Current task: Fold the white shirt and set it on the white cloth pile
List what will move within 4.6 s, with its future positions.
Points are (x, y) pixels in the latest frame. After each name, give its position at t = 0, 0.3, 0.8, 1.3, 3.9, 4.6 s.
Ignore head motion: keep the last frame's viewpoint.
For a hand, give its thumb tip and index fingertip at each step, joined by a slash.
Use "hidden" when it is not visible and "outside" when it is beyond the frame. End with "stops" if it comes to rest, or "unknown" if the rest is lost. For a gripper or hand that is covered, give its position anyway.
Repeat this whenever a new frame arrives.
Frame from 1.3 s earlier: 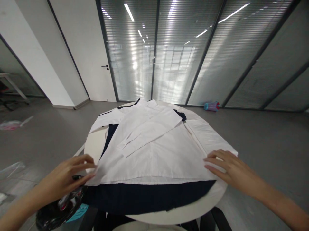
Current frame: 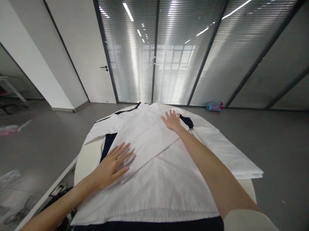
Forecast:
white long-sleeved shirt: (147, 154) (150, 154) (149, 156) (149, 155) (155, 153) (156, 151)
left hand: (128, 171)/(135, 155) (103, 139)/(106, 135) unknown
right hand: (162, 117)/(167, 113) (163, 117)/(167, 113) (163, 118)/(166, 115) (163, 118)/(165, 117) (201, 163)/(195, 158) (206, 167)/(198, 158)

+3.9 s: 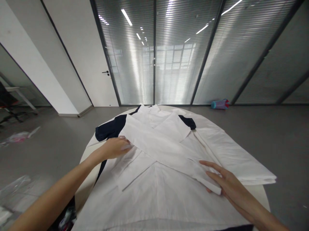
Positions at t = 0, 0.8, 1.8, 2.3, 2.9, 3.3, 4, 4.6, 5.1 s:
white long-sleeved shirt: (155, 157) (156, 155) (160, 151) (158, 152) (158, 156) (158, 155) (159, 157) (159, 163) (162, 159)
right hand: (204, 168)/(198, 162) (210, 172)/(201, 162) (191, 184)/(185, 164) (191, 183)/(184, 164) (190, 183)/(184, 165) (191, 183)/(184, 164) (190, 183)/(184, 164) (218, 168)/(209, 159) (295, 204)/(281, 196)

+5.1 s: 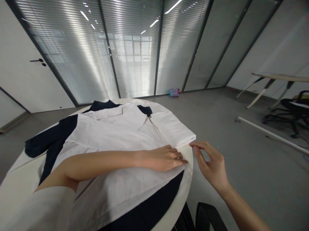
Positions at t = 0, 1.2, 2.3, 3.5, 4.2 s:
white long-sleeved shirt: (118, 151) (97, 161) (101, 161) (99, 163) (98, 162)
left hand: (179, 165)/(187, 164) (128, 194)/(119, 202) (126, 208)/(118, 207) (122, 209)/(118, 208) (125, 206)/(116, 208)

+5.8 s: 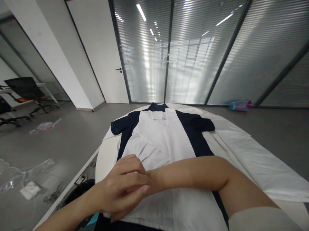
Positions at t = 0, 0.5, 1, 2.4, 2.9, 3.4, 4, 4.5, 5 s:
white long-sleeved shirt: (159, 157) (161, 158) (169, 160) (172, 163) (173, 166) (171, 166) (171, 165) (180, 167) (178, 167)
left hand: (146, 185)/(152, 188) (143, 118)/(141, 118) (149, 110)/(148, 108) (173, 121)/(173, 119) (160, 126)/(168, 126) (167, 128)/(165, 130) (171, 116)/(172, 114) (153, 153)/(167, 155) (146, 204)/(163, 205)
right hand: (102, 182)/(106, 183) (115, 199)/(118, 201) (172, 211)/(175, 216) (180, 230)/(188, 229) outside outside outside (215, 206)/(201, 202) (217, 207)/(201, 196)

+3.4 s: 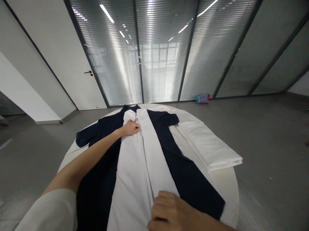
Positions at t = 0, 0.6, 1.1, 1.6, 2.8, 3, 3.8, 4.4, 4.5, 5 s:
white long-sleeved shirt: (140, 166) (142, 164) (142, 165) (142, 165) (140, 143) (140, 144) (139, 144) (139, 146) (139, 143) (121, 182)
left hand: (138, 128)/(137, 131) (142, 116)/(143, 114) (119, 158)/(133, 156) (109, 214)/(127, 208) (120, 144)/(116, 140) (123, 159)/(117, 143) (135, 157)/(138, 144) (124, 172)/(135, 164) (124, 166)/(135, 159) (72, 205)/(81, 211)
right hand: outside/(154, 229) outside/(152, 229) (169, 192)/(159, 193) (175, 192)/(162, 187) (155, 139)/(156, 146) (158, 147)/(160, 151) (142, 153)/(143, 140) (159, 165)/(152, 160) (158, 160)/(153, 158) outside/(105, 228)

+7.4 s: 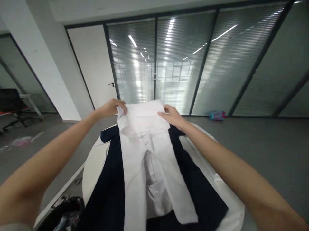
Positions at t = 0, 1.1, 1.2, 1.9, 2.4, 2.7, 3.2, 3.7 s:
white long-sleeved shirt: (150, 154) (151, 156) (151, 156) (149, 141) stops
left hand: (124, 110)/(125, 114) (127, 157)/(137, 155) (121, 175)/(138, 170) (136, 136)/(137, 141) (138, 143)/(133, 133) (138, 140)/(139, 134) (147, 137)/(148, 134) (139, 128)/(139, 127)
right hand: (158, 113)/(160, 112) (178, 165)/(164, 165) (182, 177)/(162, 172) (164, 138)/(162, 140) (163, 139)/(163, 142) (161, 135)/(162, 132) (159, 129)/(160, 127) (157, 130)/(158, 125)

